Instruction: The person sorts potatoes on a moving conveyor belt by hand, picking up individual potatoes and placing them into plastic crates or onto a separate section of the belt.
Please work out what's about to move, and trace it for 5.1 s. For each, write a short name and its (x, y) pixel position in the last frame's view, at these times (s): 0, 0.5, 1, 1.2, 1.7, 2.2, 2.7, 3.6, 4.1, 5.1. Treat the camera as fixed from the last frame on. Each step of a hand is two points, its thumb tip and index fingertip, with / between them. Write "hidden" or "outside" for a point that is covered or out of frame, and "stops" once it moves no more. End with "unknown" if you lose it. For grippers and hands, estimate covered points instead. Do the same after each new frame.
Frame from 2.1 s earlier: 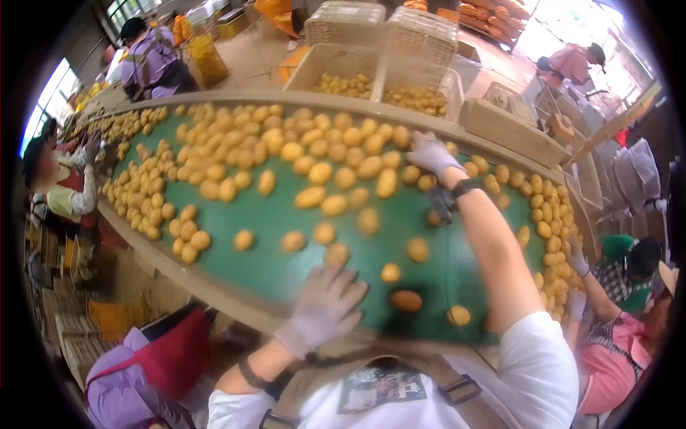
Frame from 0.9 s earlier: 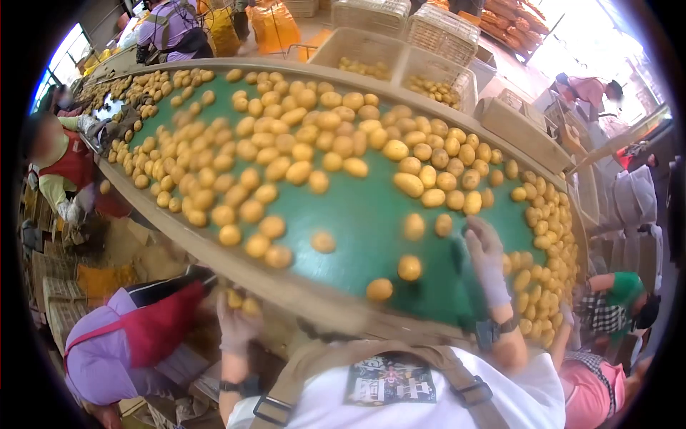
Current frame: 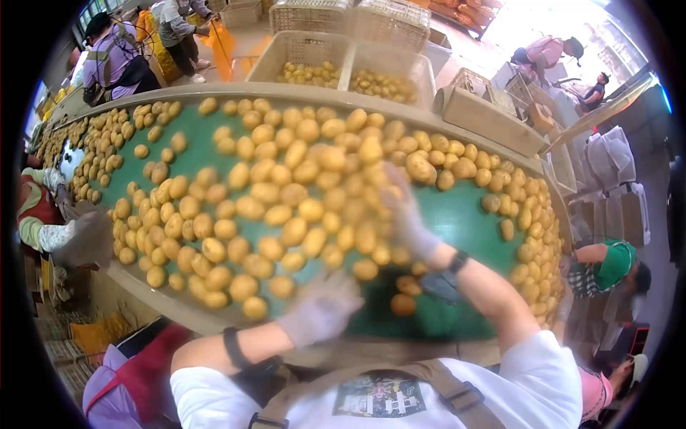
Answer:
handful of yellow potatoes: hidden hidden hidden (379, 291) (370, 280) (318, 305) (232, 409) hidden hidden hidden
left hand: (346, 317)/(357, 304) (136, 222)/(125, 212) (355, 295)/(357, 257) (363, 276)/(377, 259) (371, 273)/(384, 252) (285, 293)/(325, 269) (207, 413)/(214, 388) (179, 387)/(176, 375) (282, 418)/(295, 408) (117, 311)/(124, 312)
right hand: (386, 188)/(387, 168) (284, 211)/(273, 183) (430, 215)/(424, 202) (437, 196)/(433, 185) (426, 202)/(423, 176) (431, 223)/(435, 194) (284, 403)/(243, 394) (466, 325)/(483, 294) (536, 271)/(545, 254) (158, 198)/(178, 190)

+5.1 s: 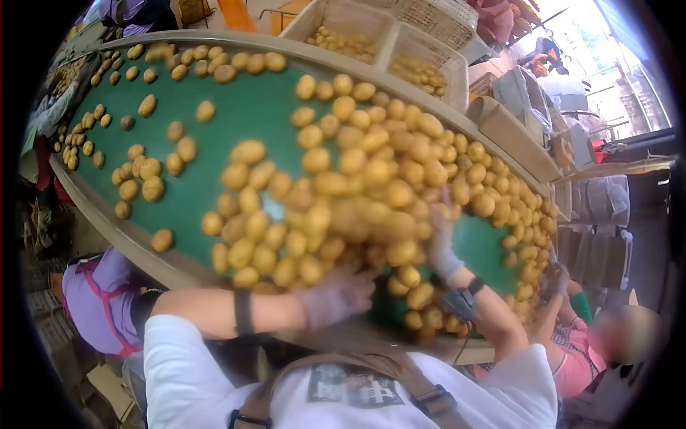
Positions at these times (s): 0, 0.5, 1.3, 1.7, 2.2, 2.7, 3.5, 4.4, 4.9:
left hand: (349, 307)/(356, 305) (71, 143)/(68, 130) (363, 279)/(384, 250) (447, 339)/(467, 321) (376, 328)/(385, 320) (92, 169)/(90, 151) (346, 258)/(374, 233) (185, 204)/(209, 183) (158, 236)/(185, 205)
right hand: (433, 210)/(427, 201) (69, 143)/(79, 116) (523, 240)/(531, 237) (539, 235)/(536, 224) (481, 194)/(483, 183) (120, 138)/(126, 105) (511, 185)/(518, 172) (285, 181)/(275, 155) (239, 144)/(245, 118)

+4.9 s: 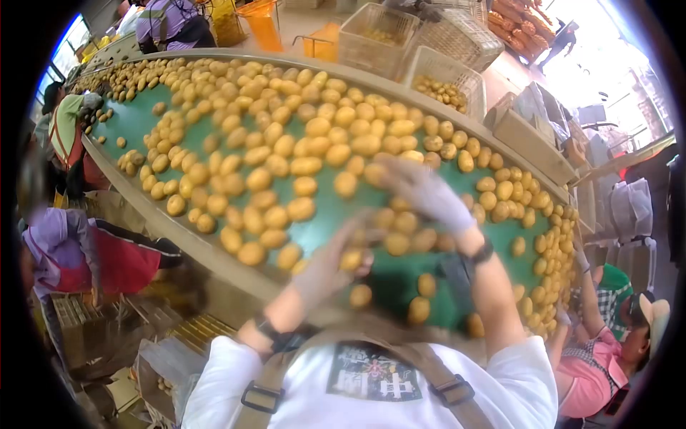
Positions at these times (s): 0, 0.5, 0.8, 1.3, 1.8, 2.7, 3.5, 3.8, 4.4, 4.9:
handful of yellow potatoes: (352, 258) (271, 240) (225, 230) (186, 222) (151, 205) hidden hidden hidden hidden hidden
left hand: (359, 239)/(368, 220) (282, 237)/(291, 210) (224, 217)/(247, 197) (209, 238)/(208, 211) (155, 219)/(154, 192) (92, 200)/(97, 196) (157, 208)/(167, 219) (129, 197)/(133, 202) (87, 120)/(90, 110) (94, 121)/(100, 105)
right hand: (395, 182)/(392, 164) (355, 177)/(356, 161) (307, 187)/(311, 171) (285, 180)/(292, 163) (224, 187)/(225, 170) (356, 211)/(374, 205) (406, 137)/(412, 141) (295, 90)/(309, 87) (94, 90)/(102, 81) (238, 35)/(258, 27)

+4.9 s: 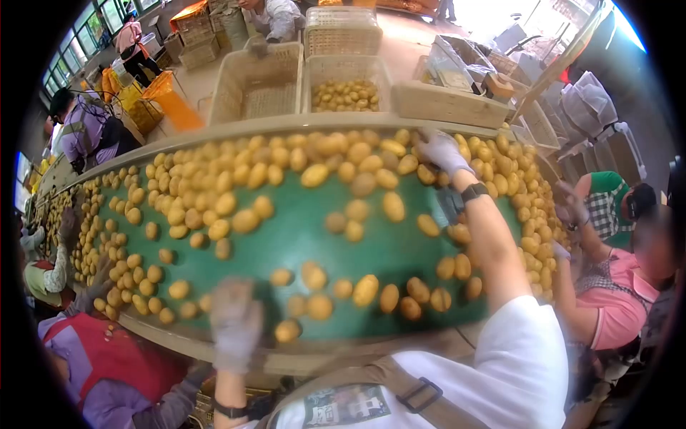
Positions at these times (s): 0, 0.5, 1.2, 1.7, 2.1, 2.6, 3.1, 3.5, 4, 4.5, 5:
brownish potato: (421, 139) (371, 138) hidden hidden hidden hidden hidden hidden hidden hidden hidden
dark blemished potato: hidden hidden hidden hidden hidden hidden hidden (426, 212) (613, 129) hidden hidden
left hand: (255, 306)/(249, 282) (328, 319)/(339, 303) (237, 311)/(230, 290) (315, 295)/(317, 278) (150, 315)/(145, 302) (252, 321)/(250, 300) (340, 323)/(341, 304) (286, 323)/(281, 312) (236, 337)/(232, 322) (316, 350)/(319, 322) (370, 345)/(388, 331)
right hand: (416, 146)/(418, 133) (352, 135)/(352, 102) (512, 197)/(516, 193) (366, 207)/(376, 184) (322, 233)/(315, 213) (479, 170)/(481, 153) (461, 203)/(466, 180) (424, 228)/(420, 205) (602, 136)/(611, 133) (451, 202)/(452, 185) (475, 193)/(464, 188)

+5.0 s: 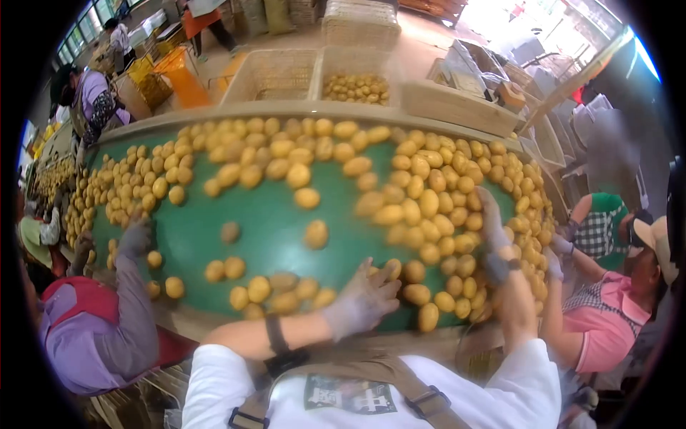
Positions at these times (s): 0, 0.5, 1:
left hand: (377, 314)/(394, 302) (205, 264)/(205, 255) (227, 300)/(220, 273)
right hand: (479, 188)/(470, 184) (241, 186)/(254, 161) (314, 148)/(305, 134)

